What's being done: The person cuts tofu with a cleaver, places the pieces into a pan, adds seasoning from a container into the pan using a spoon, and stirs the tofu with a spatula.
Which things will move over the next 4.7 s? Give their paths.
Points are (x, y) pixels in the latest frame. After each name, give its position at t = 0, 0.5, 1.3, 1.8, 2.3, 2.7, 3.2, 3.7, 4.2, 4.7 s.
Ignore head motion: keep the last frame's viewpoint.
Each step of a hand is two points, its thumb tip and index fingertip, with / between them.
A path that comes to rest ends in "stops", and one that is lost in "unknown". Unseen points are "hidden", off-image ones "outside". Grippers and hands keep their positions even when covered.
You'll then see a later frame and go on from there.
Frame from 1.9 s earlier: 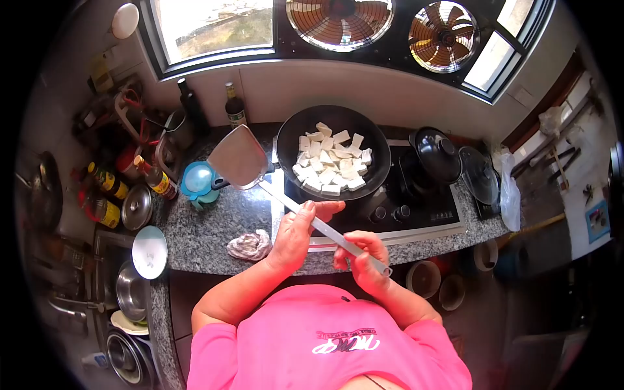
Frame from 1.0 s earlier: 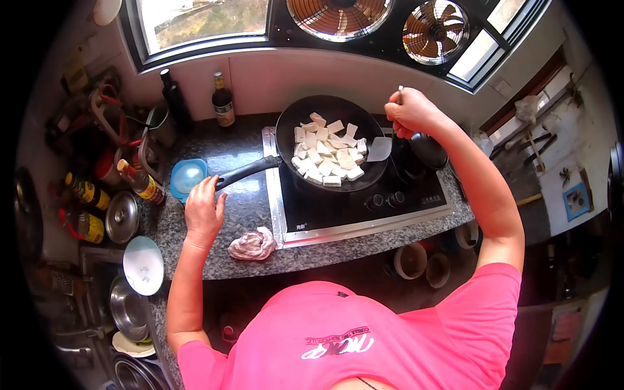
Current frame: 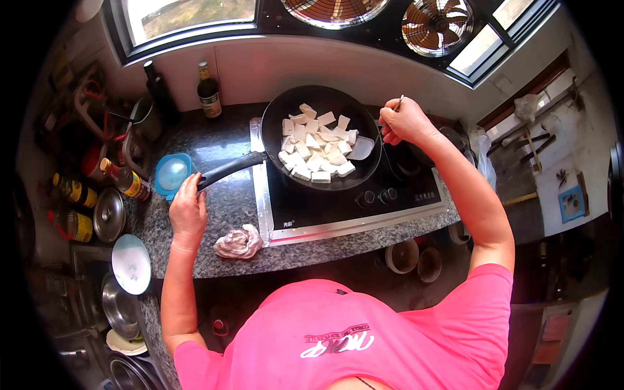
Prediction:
metal spatula: (374, 137) (377, 137) (375, 143) (370, 147) (369, 146) (356, 152) (367, 160) (381, 155) (394, 158) (410, 153)
left hand: (201, 193)/(197, 173) (201, 191)/(198, 174) (206, 183)/(200, 173) (173, 197)/(169, 196) (232, 239)/(227, 217) (192, 188)/(191, 174) (197, 190)/(196, 178) (195, 191)/(195, 181) (198, 190)/(191, 182) (200, 187)/(193, 180)
right hand: (385, 113)/(385, 124) (380, 107)/(383, 119) (380, 107)/(382, 117) (384, 117)/(385, 126) (381, 116)/(381, 126) (385, 134)/(379, 143) (403, 162)/(396, 168) (419, 161)/(409, 165) (433, 154)/(424, 157) (450, 179)/(438, 174)

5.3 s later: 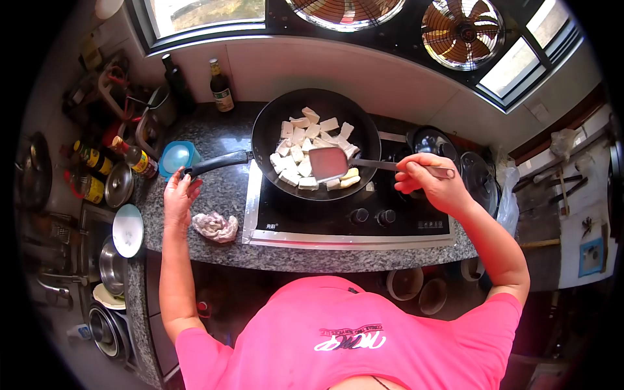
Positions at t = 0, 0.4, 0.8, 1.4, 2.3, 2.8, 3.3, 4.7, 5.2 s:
metal spatula: (369, 164) (383, 143) (369, 158) (330, 162) (315, 160) (344, 148) (379, 156) (367, 155) (339, 172)
pile of white tofu pieces: (314, 150) (314, 150) (314, 150) (306, 149) (307, 147) (309, 142) (312, 149) (301, 156) (291, 152)
right hand: (411, 164)/(400, 168) (408, 166)/(405, 161) (385, 112)/(395, 130) (338, 116)/(343, 128) (339, 155)/(333, 165) (383, 157)/(371, 165) (414, 166)/(403, 174) (363, 93)/(368, 106) (377, 134)/(374, 147)

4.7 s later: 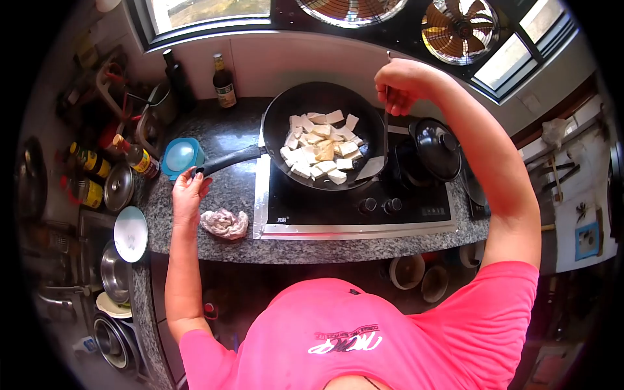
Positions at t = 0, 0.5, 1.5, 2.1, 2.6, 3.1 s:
metal spatula: (384, 144) (357, 161) (357, 157) (339, 144) (383, 149) (385, 173)
pile of white tofu pieces: (321, 146) (310, 142) (313, 140) (313, 126) (325, 131) (321, 139)
right hand: (379, 87)/(384, 99) (392, 125)/(389, 137) (387, 132)/(384, 144) (377, 142)/(367, 148) (421, 155)/(409, 161) (420, 241)/(416, 228)

